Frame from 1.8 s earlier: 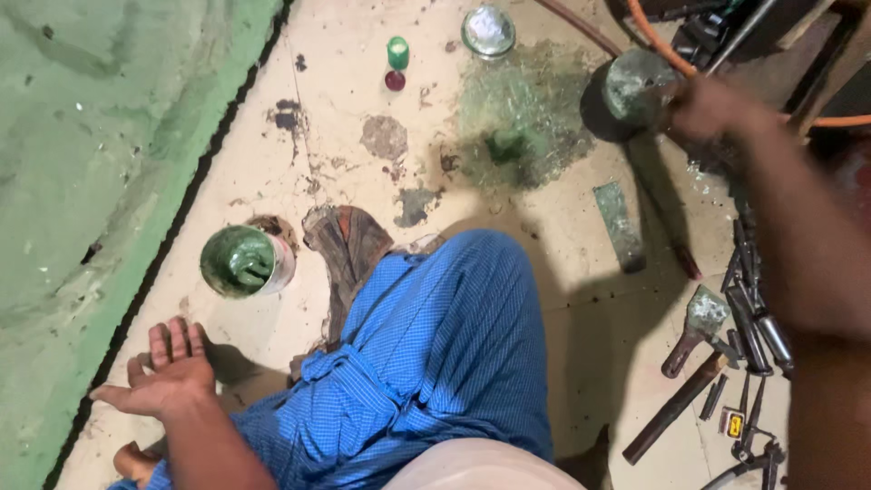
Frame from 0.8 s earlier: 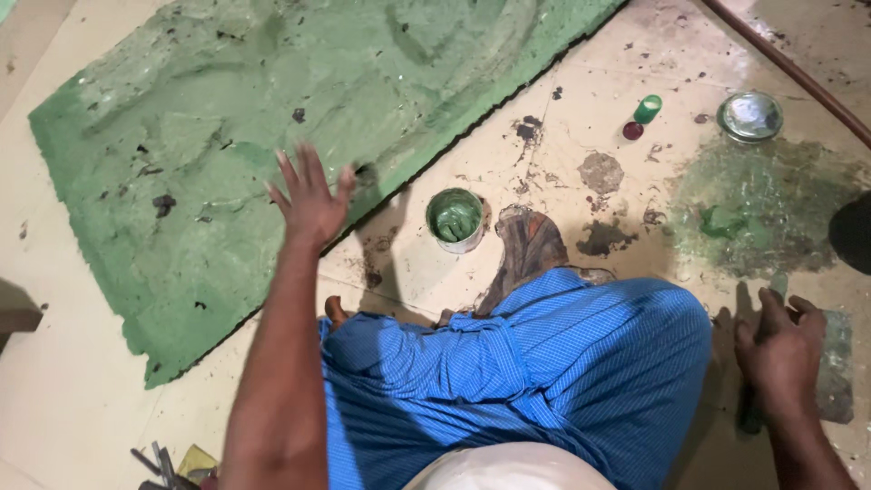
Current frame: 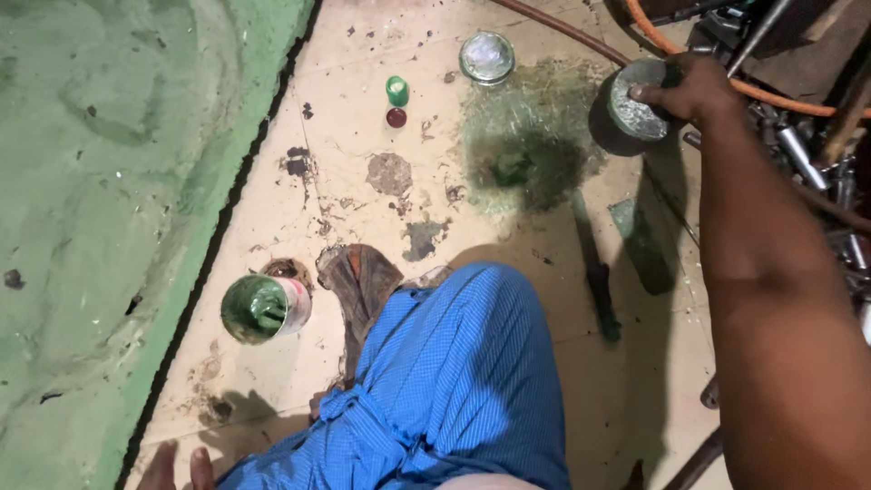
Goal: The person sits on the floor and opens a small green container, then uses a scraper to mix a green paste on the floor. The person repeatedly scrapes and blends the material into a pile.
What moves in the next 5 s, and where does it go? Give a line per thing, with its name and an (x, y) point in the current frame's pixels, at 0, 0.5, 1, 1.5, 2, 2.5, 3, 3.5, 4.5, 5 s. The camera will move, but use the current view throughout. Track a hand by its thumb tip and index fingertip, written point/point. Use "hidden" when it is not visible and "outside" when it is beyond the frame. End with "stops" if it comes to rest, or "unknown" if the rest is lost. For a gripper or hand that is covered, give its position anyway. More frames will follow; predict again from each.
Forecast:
small green container: (397, 90) (397, 90) (397, 90) (397, 90) (397, 90) (397, 90) (397, 90) (397, 90) (369, 99) (254, 382)
left hand: (201, 445)/(174, 432) (189, 436)/(163, 441) (208, 414)/(160, 407) (162, 448)/(187, 381) (155, 424)/(179, 366) (220, 424)/(192, 411) (278, 450)/(263, 435) (270, 454)/(255, 437) (284, 426)/(269, 416) (288, 436)/(235, 409)
right hand: (636, 105)/(674, 65) (632, 103)/(652, 52) (627, 99)/(647, 45) (552, 204)/(565, 135) (540, 207)/(549, 134) (565, 215)/(550, 174) (541, 197)/(545, 181) (546, 229)/(544, 219) (387, 109)/(376, 49) (301, 347)/(254, 264)

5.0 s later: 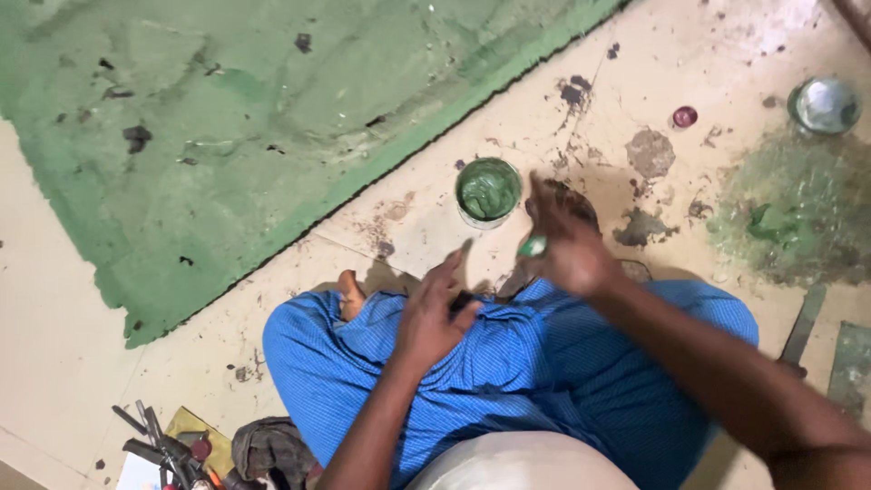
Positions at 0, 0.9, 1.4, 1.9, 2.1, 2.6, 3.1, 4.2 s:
small green container: (532, 248) (393, 277) (427, 275) (433, 267) (439, 265) (443, 268) (474, 281) (421, 416)
open can of green paste: (487, 192) (601, 147) outside outside outside outside stops
left hand: (479, 304)/(457, 255) (447, 252)/(429, 239) (449, 256)/(440, 246) (442, 262)/(428, 245) (445, 264)/(432, 244) (449, 266)/(439, 242) (479, 277)/(470, 251) (462, 323)/(468, 305)
right hand: (522, 246)/(542, 157) (585, 176)/(709, 125) (824, 373)/outside outside outside outside (849, 379)/outside (496, 385)/(465, 324)

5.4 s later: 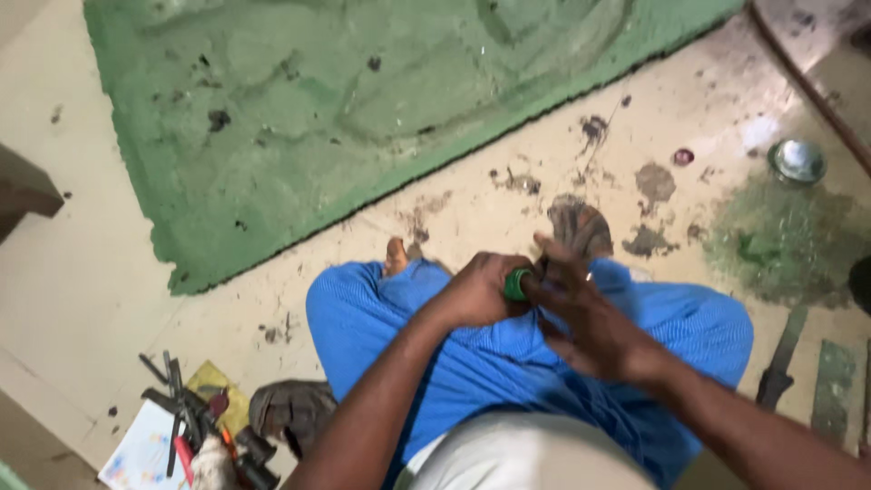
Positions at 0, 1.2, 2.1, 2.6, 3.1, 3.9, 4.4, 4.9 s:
small green container: (516, 284) (511, 273) (515, 260) (467, 274) (460, 279) (464, 270) (529, 251) (537, 271)
left hand: (530, 303)/(532, 275) (515, 296)/(515, 274) (507, 247)/(513, 230) (472, 265)/(472, 255) (468, 265)/(463, 263) (481, 267)/(470, 251) (552, 254)/(535, 238) (539, 254)/(537, 246)
right hand: (551, 315)/(524, 268) (563, 299)/(518, 277) (552, 303)/(522, 256) (790, 263)/(796, 229) (791, 303)/(798, 277) (782, 321)/(787, 322) (610, 318)/(601, 262) (563, 352)/(539, 286)

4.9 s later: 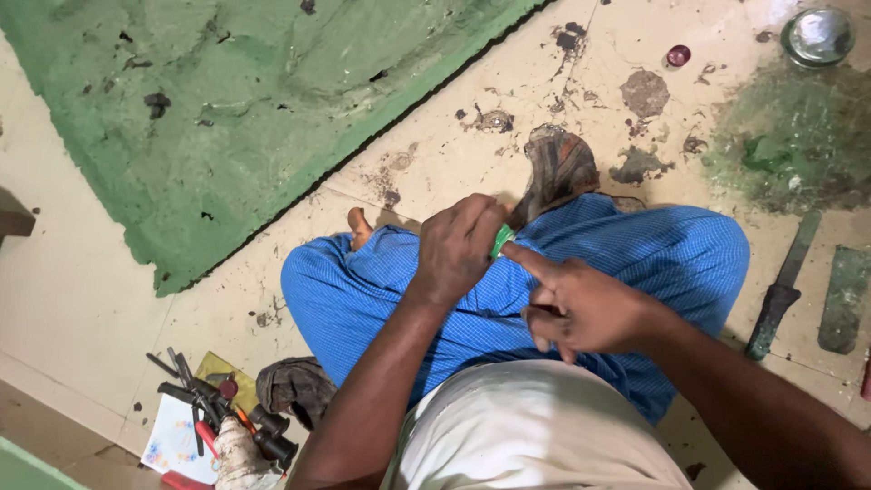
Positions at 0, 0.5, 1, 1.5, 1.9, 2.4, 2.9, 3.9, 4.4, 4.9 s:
small green container: (501, 241) (506, 250) (501, 234) (406, 229) (413, 230) (410, 222) (475, 217) (482, 250) (489, 250) (483, 236)
left hand: (503, 220)/(498, 214) (513, 218)/(503, 217) (501, 219)/(496, 202) (417, 218)/(404, 209) (422, 216)/(410, 215) (424, 215)/(405, 208) (499, 233)/(477, 203) (497, 229)/(486, 232) (494, 228)/(490, 216) (490, 208)/(475, 209)
right hand: (537, 320)/(512, 248) (558, 320)/(503, 263) (595, 304)/(545, 251) (816, 238)/(833, 199) (766, 235)/(788, 203) (768, 236)/(775, 237) (694, 230)/(684, 203) (509, 299)/(491, 251) (509, 337)/(475, 268) (554, 299)/(532, 237)

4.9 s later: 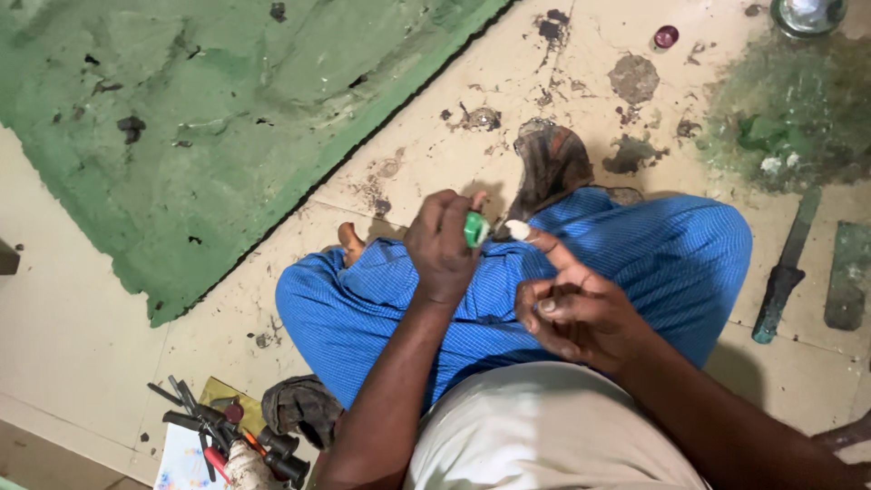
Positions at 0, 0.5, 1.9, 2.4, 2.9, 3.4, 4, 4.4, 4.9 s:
small green container: (474, 229) (439, 204) (553, 180) outside outside stops
flat metal scraper: (848, 275) (848, 275) (848, 275) (848, 275) (848, 275) outside (849, 179) (832, 148) (835, 149)
left hand: (479, 198)/(464, 200) (465, 201)/(441, 190) (565, 203)/(526, 136) (460, 203)/(459, 171) unknown
right hand: (551, 292)/(525, 227) (797, 209)/(820, 164) (570, 213)/(609, 134) outside outside (849, 281)/(869, 269) outside (856, 164)/outside (840, 163)/(864, 153)

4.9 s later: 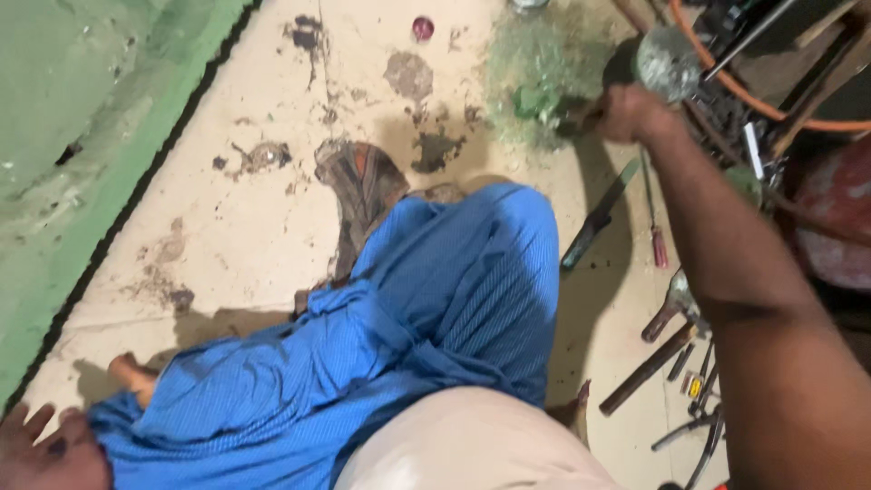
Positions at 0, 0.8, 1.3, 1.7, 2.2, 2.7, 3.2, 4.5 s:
flat metal scraper: (574, 117) (570, 88) (577, 83) (567, 108) (543, 125) (541, 117) (541, 94) (532, 75)
left hand: (72, 423)/(22, 424) (80, 408)/(41, 406) (79, 418)/(49, 415) (79, 424)/(42, 423) (66, 423)/(33, 422) (74, 425)/(49, 423) (81, 421)/(58, 422) (85, 411)/(70, 405)
right hand: (580, 127)/(591, 113) (585, 114)/(584, 99) (586, 92)/(589, 78) (602, 104)/(607, 97) (568, 153)/(556, 120) (578, 135)/(568, 118) (567, 116)/(570, 90) (573, 119)/(575, 103)

